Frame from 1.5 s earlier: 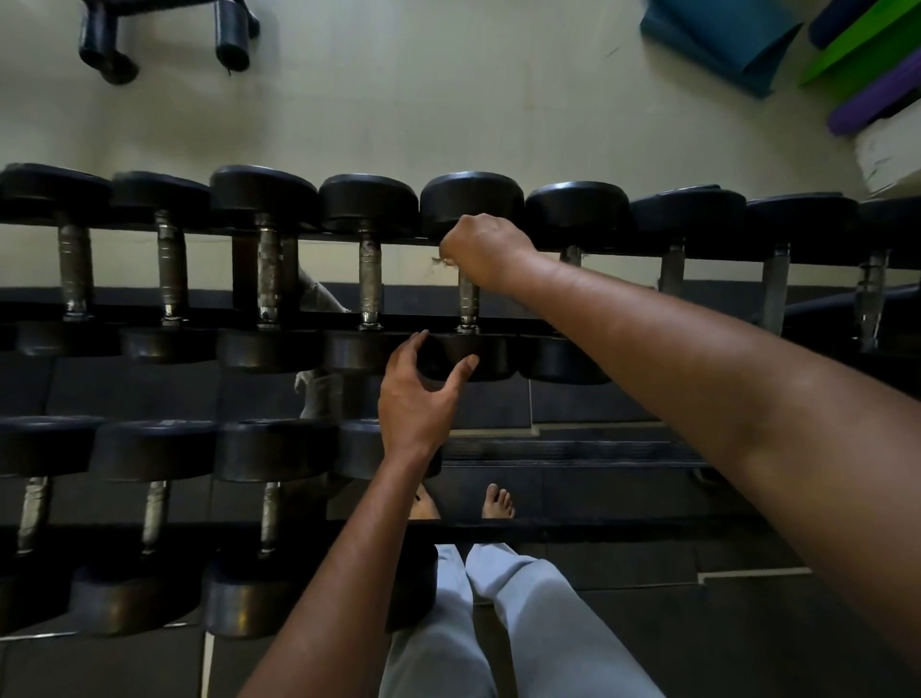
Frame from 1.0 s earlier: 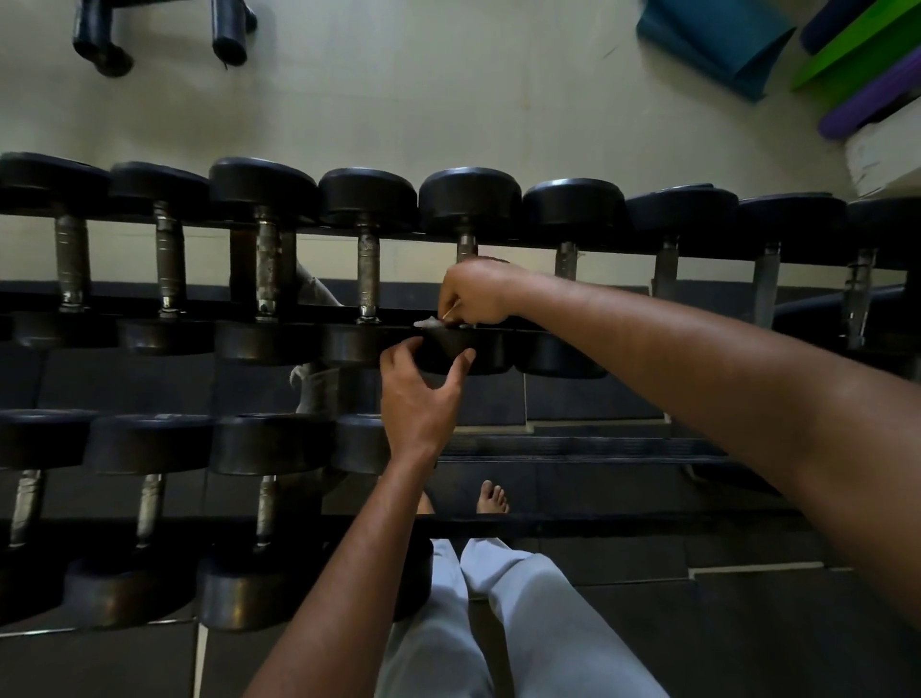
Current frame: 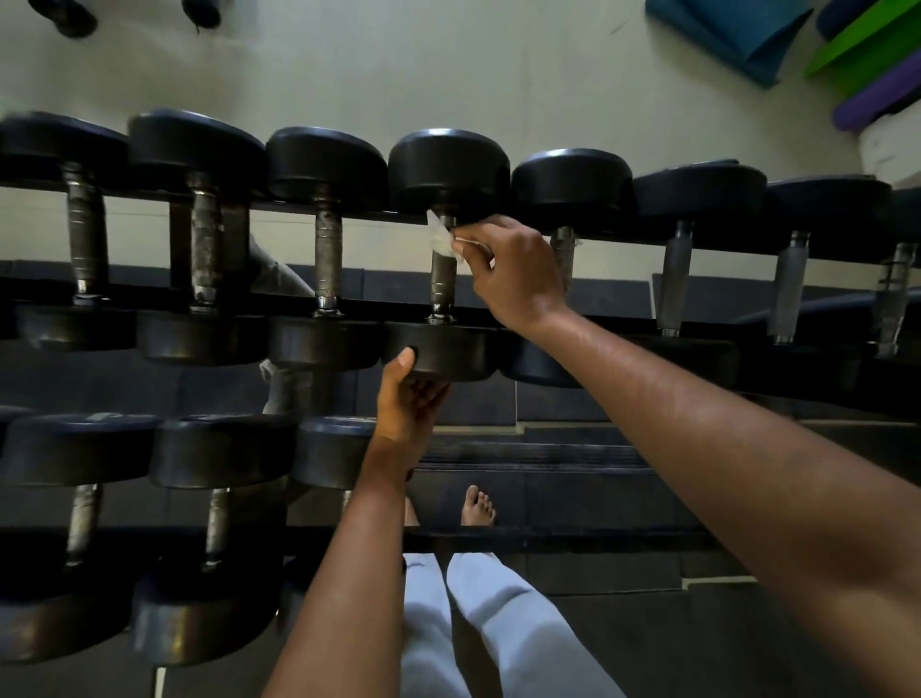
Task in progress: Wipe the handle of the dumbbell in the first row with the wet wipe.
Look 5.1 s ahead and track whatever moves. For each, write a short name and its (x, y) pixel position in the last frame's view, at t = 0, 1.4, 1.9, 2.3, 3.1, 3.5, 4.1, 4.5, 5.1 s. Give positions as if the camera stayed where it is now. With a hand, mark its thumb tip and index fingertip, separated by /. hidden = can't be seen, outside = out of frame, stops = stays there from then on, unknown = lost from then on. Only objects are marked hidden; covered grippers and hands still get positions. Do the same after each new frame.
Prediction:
white wet wipe: (442, 235) (469, 290) (463, 287) (456, 222) (403, 309) (575, 280) (528, 318) (562, 312) (574, 311)
left hand: (423, 350)/(434, 348) (462, 350)/(408, 323) (460, 351)/(407, 324) (458, 350)/(400, 325) (451, 353)/(389, 325) (565, 375)/(521, 346) (585, 368)/(532, 331) stops
right hand: (465, 244)/(458, 238) (475, 298)/(469, 294) (451, 299)/(462, 295) (456, 229)/(459, 225) (419, 313)/(418, 314) (582, 289)/(570, 280) (547, 312)/(543, 308) (576, 323)/(570, 313) (572, 320)/(575, 318)

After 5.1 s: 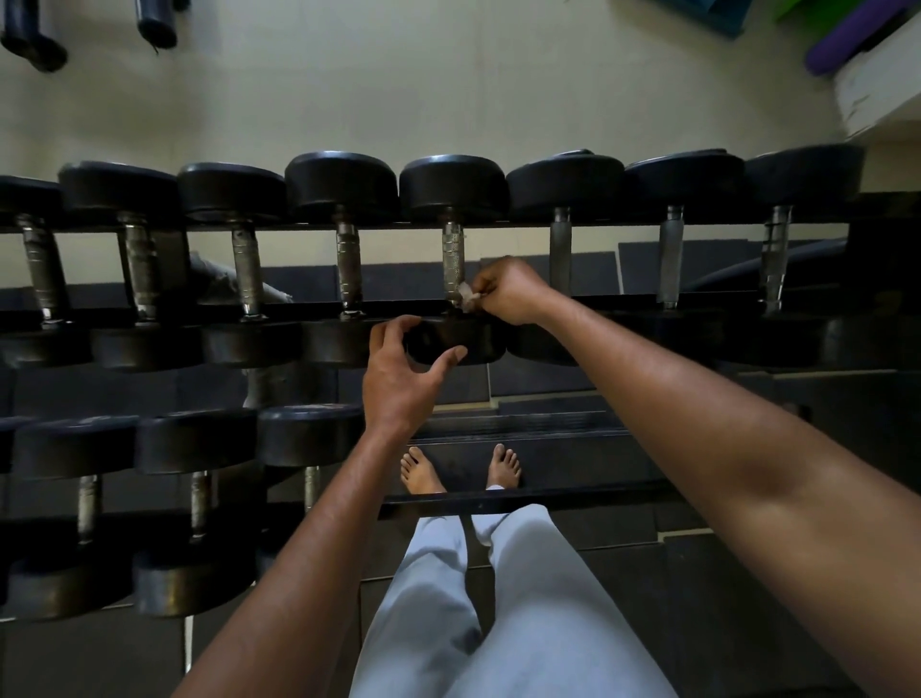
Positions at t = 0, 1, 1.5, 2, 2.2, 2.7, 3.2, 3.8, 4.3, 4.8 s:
white wet wipe: (468, 296) (467, 234) (473, 251) (430, 227) (423, 233) (420, 286) (453, 234) (447, 229) (450, 296) (472, 302)
left hand: (461, 349)/(419, 319) (459, 349)/(416, 319) (459, 349)/(416, 320) (459, 349)/(415, 319) (460, 350)/(416, 319) (465, 355)/(420, 357) (489, 352)/(428, 338) (468, 346)/(429, 340) (471, 341)/(425, 321) (470, 343)/(424, 320)
right hand: (466, 305)/(469, 303) (460, 223)/(470, 227) (460, 250)/(467, 261) (440, 228)/(442, 240) (459, 229)/(450, 241) (438, 289)/(433, 282) (467, 240)/(462, 232) (463, 232)/(463, 236) (470, 302)/(462, 295) (471, 300)/(468, 296)

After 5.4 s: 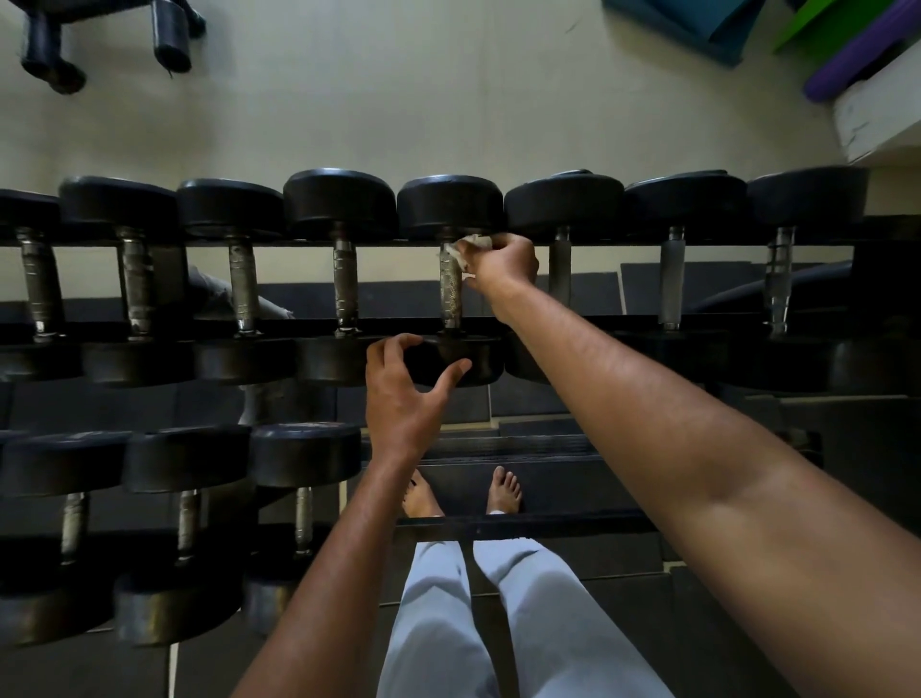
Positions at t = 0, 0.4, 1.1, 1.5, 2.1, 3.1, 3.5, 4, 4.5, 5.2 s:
white wet wipe: (465, 250) (422, 252) (538, 281) (562, 316) (574, 314) (563, 314) (560, 248) (564, 241) (577, 248) (575, 307)
left hand: (464, 362)/(420, 338) (460, 361)/(411, 339) (512, 364)/(479, 347) (590, 357)/(534, 337) stops
right hand: (458, 244)/(471, 243) (428, 253)/(428, 257) (536, 283)/(541, 278) (569, 322)/(563, 313) (579, 319)/(582, 320) (567, 312)/(559, 305) (557, 247)/(563, 253) (564, 238)/(562, 247) (571, 259)/(566, 249) (573, 301)/(579, 315)

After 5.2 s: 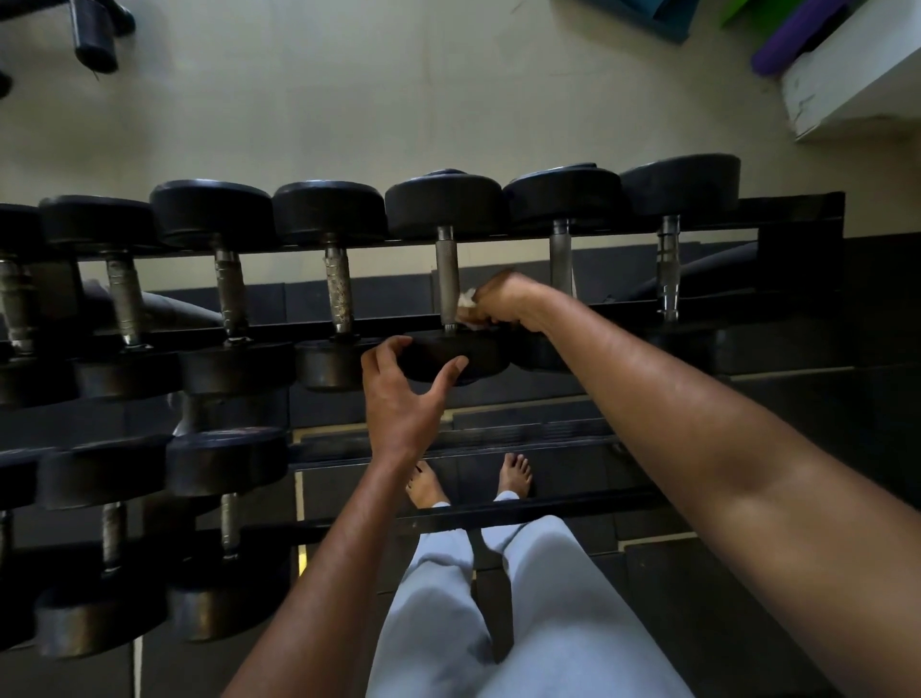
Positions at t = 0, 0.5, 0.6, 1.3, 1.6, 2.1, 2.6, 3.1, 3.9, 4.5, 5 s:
white wet wipe: (468, 307) (412, 251) (415, 253) (420, 322) (419, 327) (583, 284) (565, 305) (536, 311) (577, 300) (565, 283) (568, 234)
left hand: (459, 360)/(409, 339) (458, 359)/(405, 344) (457, 360)/(404, 347) (452, 367)/(400, 355) (454, 368)/(402, 358) (581, 352)/(533, 325) (595, 345)/(537, 322) stops
right hand: (463, 301)/(473, 314) (449, 238)/(433, 246) (451, 238)/(439, 250) (432, 317)/(437, 315) (443, 328)/(452, 336) (587, 289)/(582, 273) (578, 311)/(564, 306) (546, 306)/(548, 299) (574, 308)/(577, 308) (567, 284)/(571, 278) (577, 242)/(571, 244)

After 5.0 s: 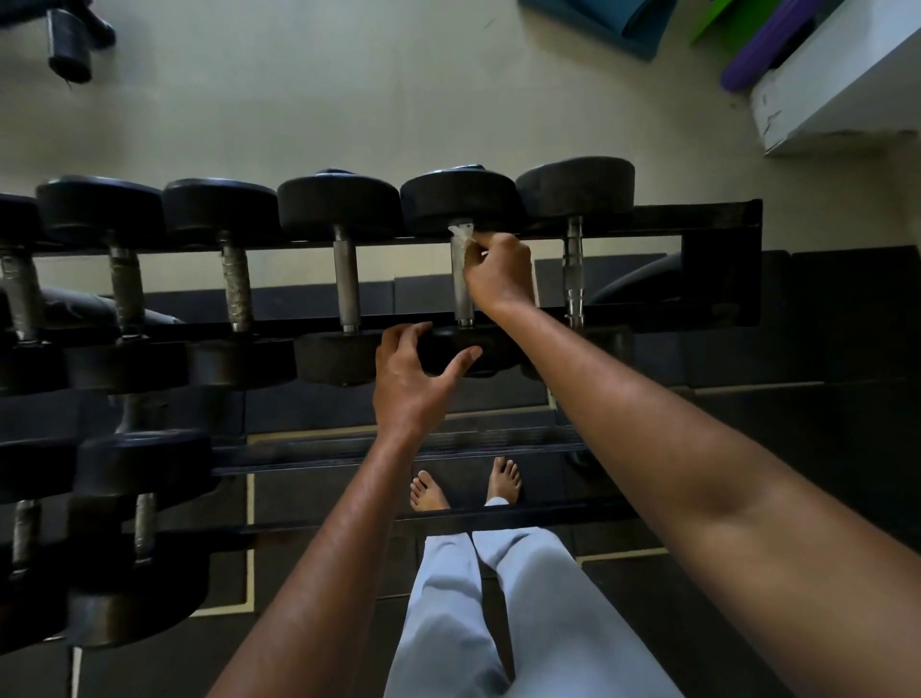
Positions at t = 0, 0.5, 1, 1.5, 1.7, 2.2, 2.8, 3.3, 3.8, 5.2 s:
white wet wipe: (462, 236) (462, 232) (482, 235) (482, 268) (480, 301) (429, 249) (440, 308) (538, 290) (586, 309) (590, 313)
left hand: (475, 347)/(428, 322) (475, 348)/(430, 322) (475, 348)/(432, 322) (475, 349)/(431, 323) (475, 350)/(431, 323) (472, 346)/(421, 324) (470, 350)/(421, 325) (522, 348)/(485, 323) (617, 352)/(560, 325) (606, 357)/(549, 323)
right hand: (469, 244)/(468, 246) (455, 230)/(468, 240) (469, 247)/(471, 245) (472, 281)/(475, 287) (474, 304)/(486, 307) (464, 238)/(448, 247) (448, 296)/(442, 290) (545, 297)/(542, 281) (596, 309)/(584, 302) (595, 315)/(593, 312)

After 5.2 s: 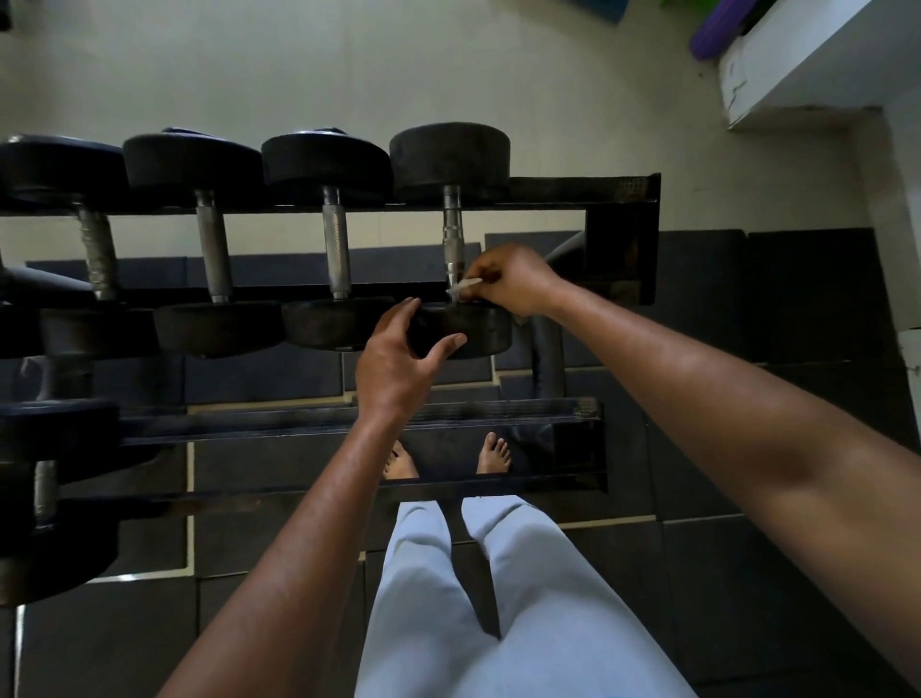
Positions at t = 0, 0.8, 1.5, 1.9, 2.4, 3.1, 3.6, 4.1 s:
white wet wipe: (463, 288) (454, 207) (475, 204) (470, 272) (422, 216) (432, 288) (438, 292) (385, 381)
left hand: (460, 333)/(414, 297) (460, 333)/(418, 298) (459, 332)/(417, 297) (457, 334)/(416, 300) (457, 333)/(415, 298) (456, 335)/(415, 297) (456, 335)/(416, 299) (362, 435)/(332, 415)
right hand: (468, 290)/(467, 287) (451, 203)/(460, 205) (458, 206)/(464, 215) (461, 275)/(465, 283) (445, 208)/(425, 208) (431, 287)/(439, 276) (443, 295)/(442, 294) (399, 385)/(386, 374)

